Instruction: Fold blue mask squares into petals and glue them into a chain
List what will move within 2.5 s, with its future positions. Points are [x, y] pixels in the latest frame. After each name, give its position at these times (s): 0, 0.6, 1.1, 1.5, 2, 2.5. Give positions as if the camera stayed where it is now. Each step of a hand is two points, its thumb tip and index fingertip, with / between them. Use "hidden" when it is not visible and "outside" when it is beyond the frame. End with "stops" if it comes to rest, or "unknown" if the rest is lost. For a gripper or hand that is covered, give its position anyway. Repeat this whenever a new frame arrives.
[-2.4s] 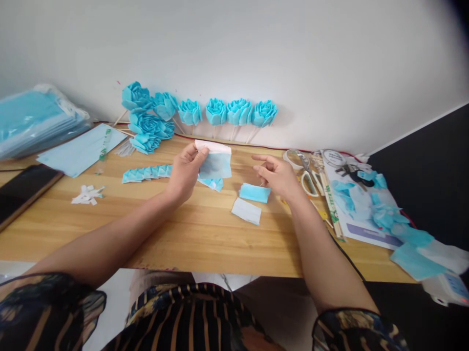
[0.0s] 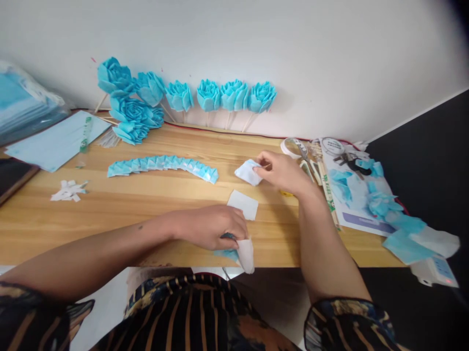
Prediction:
blue and white mask square: [241, 254] [248, 265] [244, 270] [226, 169] [232, 166] [231, 173]
small stack of blue mask squares: [250, 173] [249, 187] [239, 200] [231, 203] stops
left hand: [242, 248]/[236, 251] [250, 260]/[244, 265] [247, 265]/[238, 270] [225, 157]/[227, 161] [226, 161]/[224, 158] [222, 164]/[224, 163]
right hand: [255, 170]/[255, 169] [247, 179]/[238, 175] [247, 196]/[240, 196] [245, 165]/[235, 171] [238, 168]/[241, 168] [239, 162]/[235, 164]

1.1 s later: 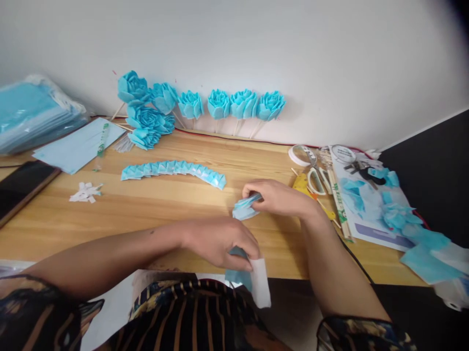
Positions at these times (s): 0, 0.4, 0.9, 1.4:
blue and white mask square: [252, 280] [234, 176] [241, 173] [239, 180]
left hand: [255, 275]/[246, 280] [234, 165]/[235, 168] [235, 169]/[233, 165] [231, 172]/[233, 170]
right hand: [255, 203]/[247, 203] [253, 172]/[242, 178] [246, 175]/[249, 175] [247, 169]/[243, 171]

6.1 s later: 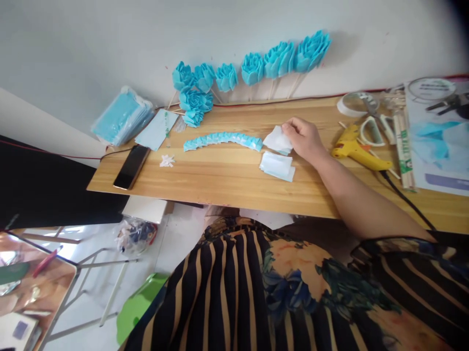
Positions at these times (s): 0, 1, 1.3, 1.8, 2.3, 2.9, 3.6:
blue and white mask square: [278, 139] [284, 135] [283, 140] [279, 133] [276, 135] [273, 133] [273, 131]
right hand: [281, 124]/[284, 133] [291, 118]/[289, 127] [286, 122]/[285, 131] [295, 112]/[282, 117] [284, 127]/[283, 131] [281, 127]/[279, 134] [289, 128]/[287, 116]

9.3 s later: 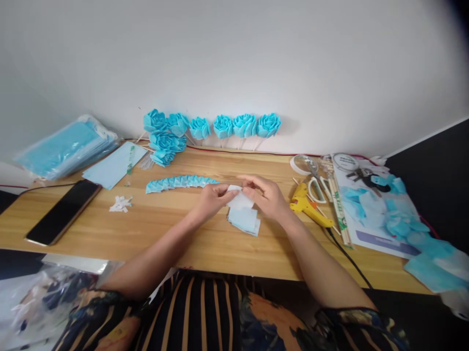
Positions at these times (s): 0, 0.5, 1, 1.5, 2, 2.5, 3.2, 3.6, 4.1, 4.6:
blue and white mask square: [239, 197] [236, 185] [233, 182] [233, 181] [233, 179] [238, 185] [229, 177] [232, 182] [235, 183] [235, 187]
left hand: [239, 191]/[231, 201] [235, 186]/[233, 194] [232, 184]/[234, 184] [230, 182]/[235, 188] [233, 186]/[231, 189] [233, 191]/[232, 193] [225, 180]/[224, 187] [229, 184]/[227, 193] [230, 185]/[228, 194] [229, 188]/[228, 198]
right hand: [243, 188]/[237, 180] [253, 180]/[246, 169] [245, 189]/[236, 185] [243, 186]/[241, 187] [243, 185]/[242, 186] [238, 194]/[236, 169] [247, 185]/[245, 164] [241, 193]/[230, 193] [247, 184]/[238, 170] [242, 188]/[238, 171]

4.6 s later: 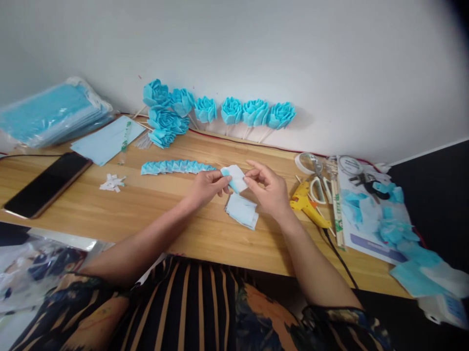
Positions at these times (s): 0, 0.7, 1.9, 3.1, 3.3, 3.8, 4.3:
right hand: [245, 179]/[243, 161] [245, 186]/[234, 174] [242, 179]/[242, 170] [240, 184]/[238, 165] [240, 185]/[235, 170] [241, 182]/[239, 176] [245, 182]/[243, 181]

